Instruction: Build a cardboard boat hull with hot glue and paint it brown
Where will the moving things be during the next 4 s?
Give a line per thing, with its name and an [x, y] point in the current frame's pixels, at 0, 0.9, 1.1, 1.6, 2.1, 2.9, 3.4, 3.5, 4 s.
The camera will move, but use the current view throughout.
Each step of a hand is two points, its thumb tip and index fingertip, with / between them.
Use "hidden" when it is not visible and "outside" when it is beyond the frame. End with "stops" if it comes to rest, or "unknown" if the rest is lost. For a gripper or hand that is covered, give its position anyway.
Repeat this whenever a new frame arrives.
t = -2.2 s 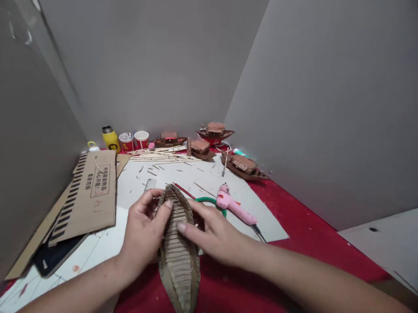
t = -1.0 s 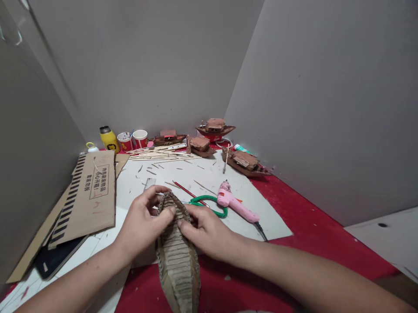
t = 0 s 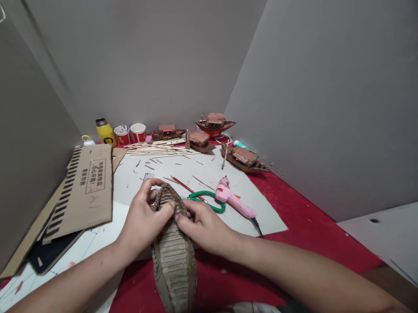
cardboard boat hull: [174, 250] [172, 254] [172, 255] [176, 260] [176, 262] [172, 240] [171, 244] [171, 243] [168, 237]
left hand: [172, 203]/[167, 187] [165, 195]/[165, 199] [165, 197]/[165, 202] [168, 203]/[170, 205] [173, 207]/[175, 208] [172, 193]/[191, 212] [172, 194]/[192, 220] [173, 195]/[191, 220] [164, 187]/[188, 211]
right hand: [177, 219]/[176, 222] [177, 221]/[177, 226] [176, 223]/[177, 228] [178, 212]/[174, 208] [181, 212]/[181, 220] [191, 190]/[189, 194] [182, 198]/[182, 197] [182, 198]/[182, 200] [184, 193]/[181, 189]

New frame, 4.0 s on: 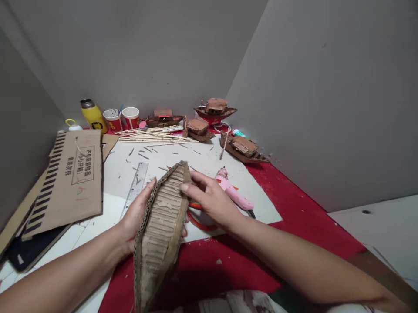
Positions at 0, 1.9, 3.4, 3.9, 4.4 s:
cardboard boat hull: [161, 233] [161, 225] [126, 181] [111, 172] [138, 192]
scissors with green and orange handles: [195, 211] [195, 211] [183, 185] [184, 178] [187, 178]
left hand: [158, 179]/[184, 205] [120, 157]/[122, 155] [117, 166]/[123, 163] [107, 160]/[131, 179] [149, 188]/[151, 195]
right hand: [180, 186]/[177, 182] [201, 202]/[194, 198] [202, 194]/[194, 188] [196, 189]/[194, 190] [207, 193]/[200, 191]

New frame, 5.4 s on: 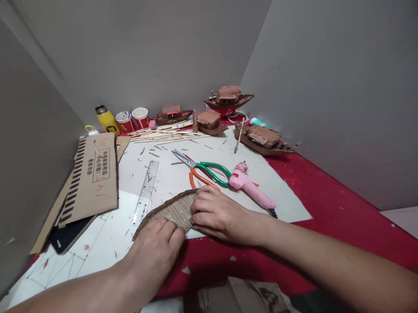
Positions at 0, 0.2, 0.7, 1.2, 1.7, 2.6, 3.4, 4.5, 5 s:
cardboard boat hull: [170, 216] [171, 215] [171, 214] [170, 215] [172, 215] [174, 216] [180, 218] stops
left hand: [171, 241]/[179, 241] [171, 238]/[178, 240] [166, 236]/[174, 243] [167, 231]/[178, 221] [166, 233]/[178, 219] [171, 228]/[179, 221] [162, 235]/[169, 218] [160, 236]/[166, 220] [157, 234]/[166, 220]
right hand: [194, 224]/[194, 226] [193, 221]/[195, 226] [193, 226]/[188, 222] [186, 225]/[177, 216] [180, 200]/[172, 193] [171, 208]/[169, 209] [167, 206]/[164, 209] [155, 211]/[155, 213] [171, 198]/[168, 195]

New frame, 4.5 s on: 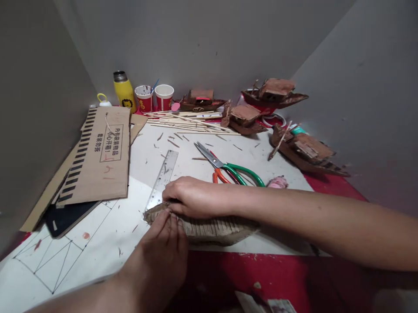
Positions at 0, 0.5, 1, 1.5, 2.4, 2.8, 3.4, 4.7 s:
cardboard boat hull: [201, 225] [201, 223] [193, 220] [197, 220] [194, 217] stops
left hand: [176, 242]/[183, 223] [173, 239]/[182, 222] [196, 233]/[205, 221] [189, 231]/[200, 222] [195, 234]/[202, 233] [196, 234]/[196, 239] [178, 229]/[181, 238] [163, 222]/[163, 234]
right hand: [171, 209]/[169, 211] [195, 199]/[190, 193] [209, 207]/[205, 208] [220, 208]/[219, 211] [225, 210]/[230, 214] [212, 242]/[213, 250] [204, 238]/[205, 236] [177, 227]/[180, 233]

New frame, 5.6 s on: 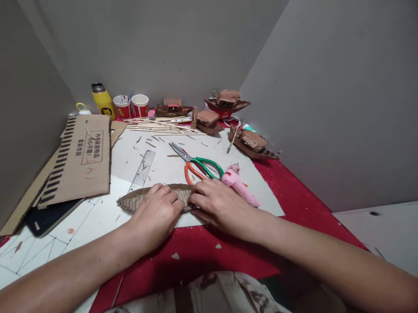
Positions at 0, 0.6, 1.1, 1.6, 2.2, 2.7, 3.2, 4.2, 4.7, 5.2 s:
cardboard boat hull: [167, 198] [164, 199] [177, 187] [167, 186] [152, 167] [186, 152] [200, 161] [158, 141] [142, 169] [152, 174]
left hand: [181, 209]/[178, 213] [179, 206]/[178, 214] [174, 204]/[178, 187] [184, 196]/[165, 169] [170, 179]/[136, 134] [197, 186]/[178, 128] [187, 187]/[190, 136] [165, 160]/[148, 119] [137, 131]/[164, 144] [156, 158]/[161, 159]
right hand: [192, 207]/[194, 208] [186, 204]/[193, 210] [191, 203]/[197, 207] [196, 242]/[191, 223] [241, 177]/[240, 200] [255, 178]/[238, 141] [230, 171]/[206, 119] [277, 118]/[267, 125] [245, 229]/[230, 200] [255, 197]/[245, 189]

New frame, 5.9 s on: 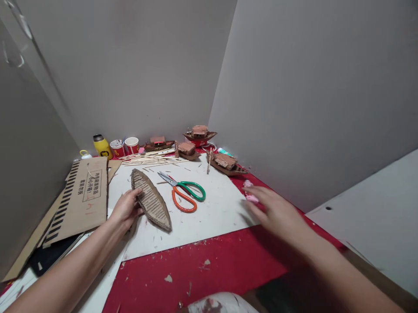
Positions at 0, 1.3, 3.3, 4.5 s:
cardboard boat hull: [151, 200] [163, 211] [175, 213] [175, 213]
scissors with green and orange handles: [182, 190] [213, 187] [224, 190] [224, 190]
pink hot glue gun: [252, 193] [264, 199] stops
left hand: [142, 186]/[143, 187] [143, 208]/[139, 203] unknown
right hand: [244, 201]/[239, 192] [224, 194]/[220, 183] [187, 220]/[179, 192] [193, 206]/[185, 189]

